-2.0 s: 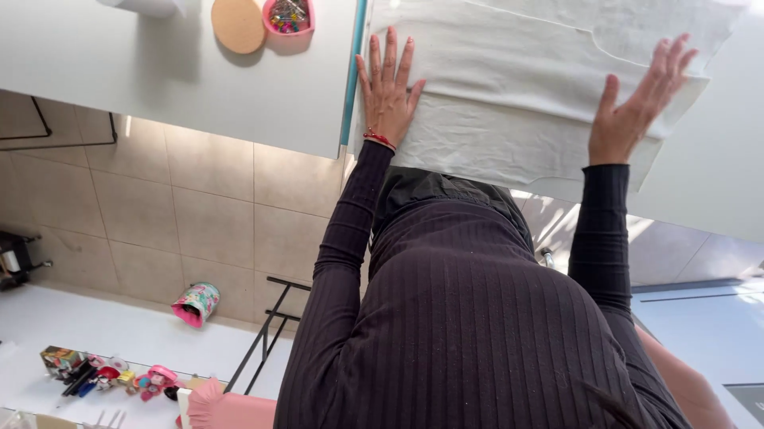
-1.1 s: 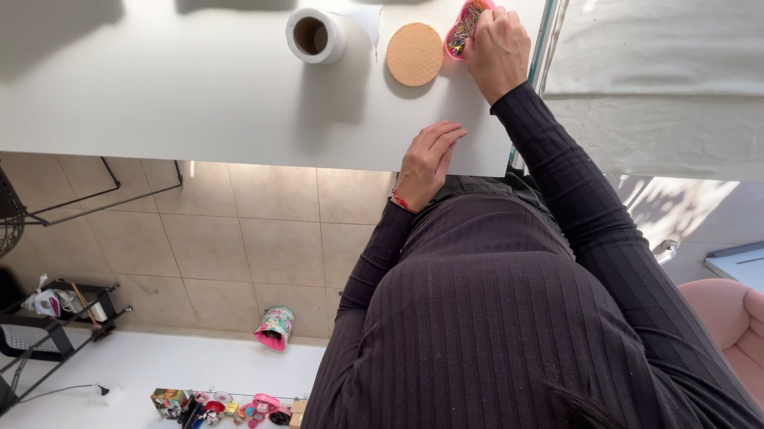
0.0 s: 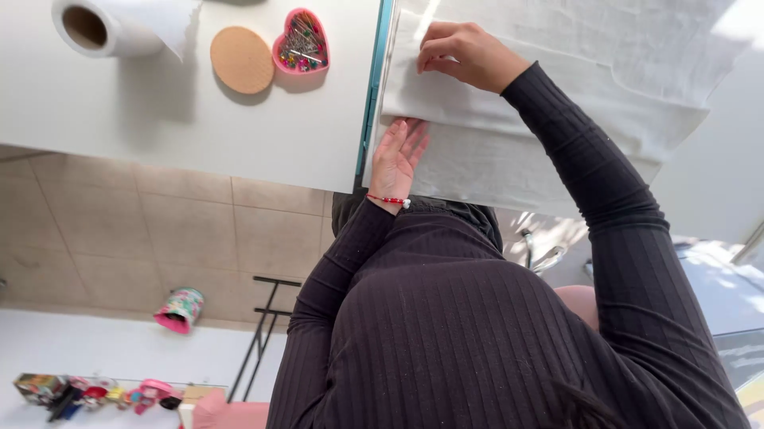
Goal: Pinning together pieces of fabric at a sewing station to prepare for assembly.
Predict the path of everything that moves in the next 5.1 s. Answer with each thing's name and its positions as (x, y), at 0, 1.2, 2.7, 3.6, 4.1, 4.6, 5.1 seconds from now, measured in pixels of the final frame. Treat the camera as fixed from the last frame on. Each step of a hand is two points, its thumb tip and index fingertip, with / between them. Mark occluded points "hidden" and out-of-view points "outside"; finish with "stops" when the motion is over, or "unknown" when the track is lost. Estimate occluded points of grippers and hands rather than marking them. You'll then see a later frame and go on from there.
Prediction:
white folded fabric: (549, 101) (576, 104) (564, 83) (544, 97) (552, 100) (555, 102) (547, 101)
yellow-headed pin: (420, 50) (454, 101) hidden (406, 90) stops
left hand: (401, 128)/(407, 115) (446, 104)/(444, 99) (443, 102)/(452, 103) (427, 105)/(430, 96) (457, 102)/(457, 94) (454, 100)/(453, 89) (451, 93)/(451, 93)
right hand: (426, 68)/(423, 67) (462, 79)/(461, 80) unknown

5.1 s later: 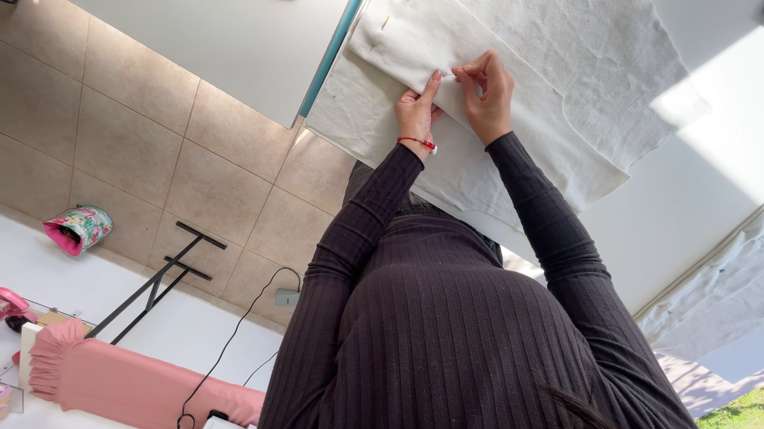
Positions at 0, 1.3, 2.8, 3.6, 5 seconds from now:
left hand: (438, 74)/(439, 78) (440, 77)/(441, 80) (440, 91)/(435, 73) (458, 104)/(466, 105) (454, 108)/(462, 106)
right hand: (459, 67)/(471, 73) (459, 71)/(471, 77) (462, 64)/(465, 65) outside (459, 9)/(463, 8)

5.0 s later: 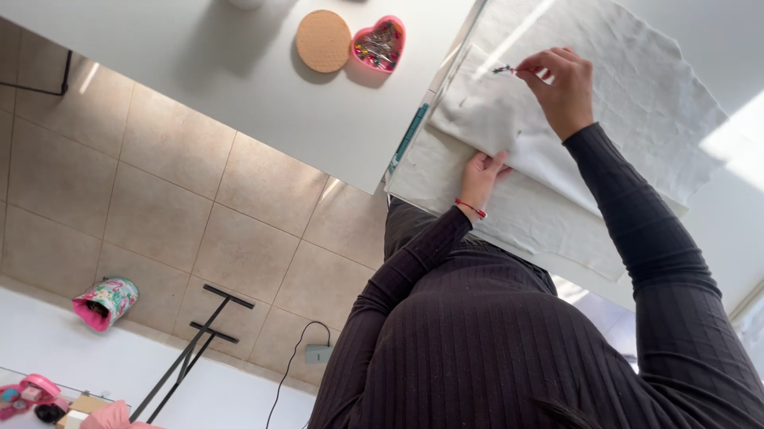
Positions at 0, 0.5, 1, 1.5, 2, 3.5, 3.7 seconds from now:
white folded fabric: (567, 143) (549, 141) (537, 137) stops
pink-headed pin: hidden (576, 114) (581, 101) (551, 128) (545, 146) stops
pink-headed pin: hidden (601, 114) (602, 96) stops
pair of green-headed pins: (504, 70) (593, 106) (593, 106) hidden hidden hidden hidden
left hand: (502, 153)/(508, 150) (486, 142)/(484, 132) (505, 153)/(502, 144) (526, 158)/(523, 152) (543, 163)/(539, 158) stops
right hand: (517, 72)/(520, 71) (605, 119)/(603, 116) (615, 116)/(622, 108) (579, 137)/(581, 125) (577, 137)/(580, 136) (571, 138)/(576, 141) (572, 139)/(576, 142)

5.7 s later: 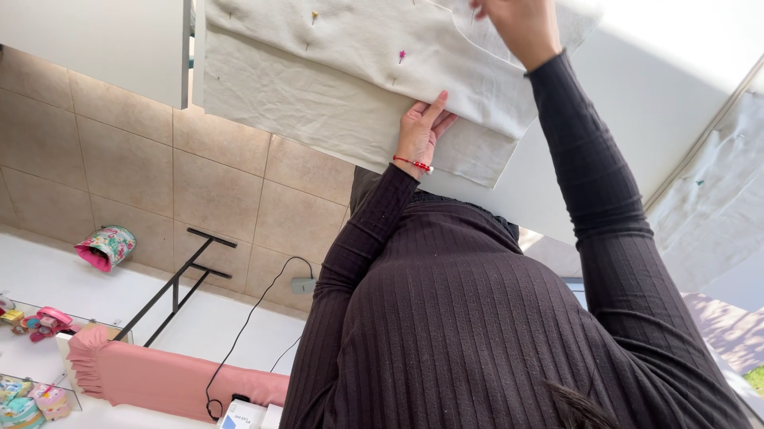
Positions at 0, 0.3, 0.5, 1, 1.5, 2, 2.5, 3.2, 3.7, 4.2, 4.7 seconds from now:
white folded fabric: (382, 60) (399, 55) (406, 53) (410, 51) (420, 52) (420, 51) (417, 51) (411, 46) stops
green-headed pin: hidden (493, 61) (501, 61) (510, 61) (514, 63) (513, 59) (513, 62) (483, 81) stops
pink-headed pin: outside outside outside outside outside outside outside outside outside (561, 3) (554, 55)
left hand: (442, 95)/(447, 91) (464, 91)/(467, 87) (465, 90)/(465, 85) (468, 94)/(468, 87) (472, 96)/(477, 91) (470, 96)/(477, 93) (469, 96)/(475, 93) (440, 107)/(452, 107) (371, 39)/outside (340, 129)/(319, 106) (421, 152)/(382, 125)

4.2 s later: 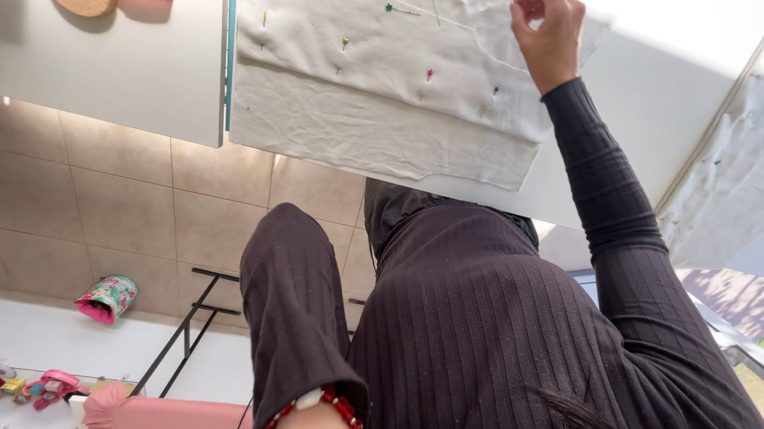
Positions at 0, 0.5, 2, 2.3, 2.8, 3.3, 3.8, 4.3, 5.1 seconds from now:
white folded fabric: (400, 72) (400, 72) (376, 122) (375, 124) (375, 90) (373, 88) (368, 80) (407, 51) (407, 51)
pink-headed pin: (525, 12) (528, 62) (479, 96) (481, 92) (472, 98) (470, 88) (468, 83) (535, 117) (535, 117)
pair of green-headed pins: (412, 11) (412, 11) (412, 11) (412, 11) (412, 11) (412, 11) (412, 11) (412, 11) outside
left hand: (353, 174)/(332, 156) (431, 182)/(390, 161) (465, 119)/(468, 119) (472, 120)/(469, 117) (477, 117)/(475, 112) (475, 118)/(478, 110) (472, 126)/(478, 120) (443, 103)/(446, 56) (447, 108)/(447, 72)
right hand: (514, 10)/(520, 5) (536, 63)/(536, 62) (489, 99)/(489, 100) (495, 93)/(494, 97) (495, 104)/(492, 102) (498, 93)/(495, 91) (497, 77)/(492, 78) (418, 2)/outside outside

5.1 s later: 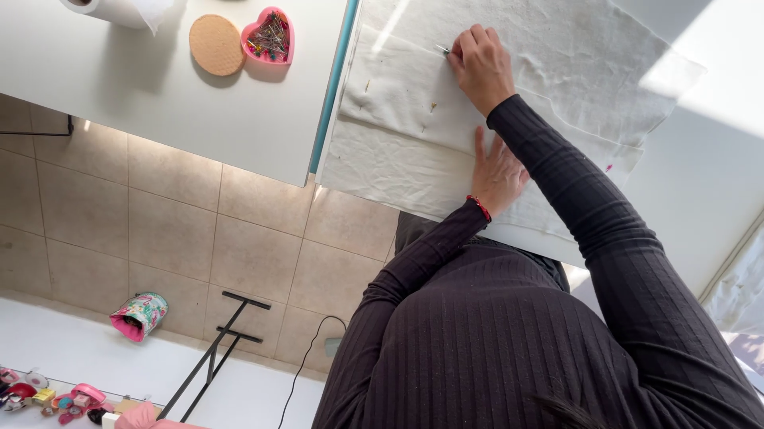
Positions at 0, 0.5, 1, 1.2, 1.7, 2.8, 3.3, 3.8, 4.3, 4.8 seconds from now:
white folded fabric: (495, 107) (495, 107) (564, 145) (556, 151) (665, 208) (622, 135) (723, 136) (658, 143) (581, 137) (617, 141)
pair of green-headed pins: (445, 51) (665, 162) (656, 231) hidden hidden hidden hidden hidden hidden (727, 237)
left hand: (529, 167)/(531, 137) (416, 151)/(431, 121) (418, 142)/(433, 124) (417, 139)/(429, 128) (436, 151)/(437, 145) (527, 148)/(543, 113) (615, 223)/(635, 199) (564, 116)/(589, 85) (554, 182)/(550, 152) (624, 214)/(637, 206)
right hand: (450, 56)/(460, 53) (663, 165)/(666, 165) (644, 228)/(654, 213) (649, 218)/(656, 214) outside (660, 69)/(693, 51) unknown

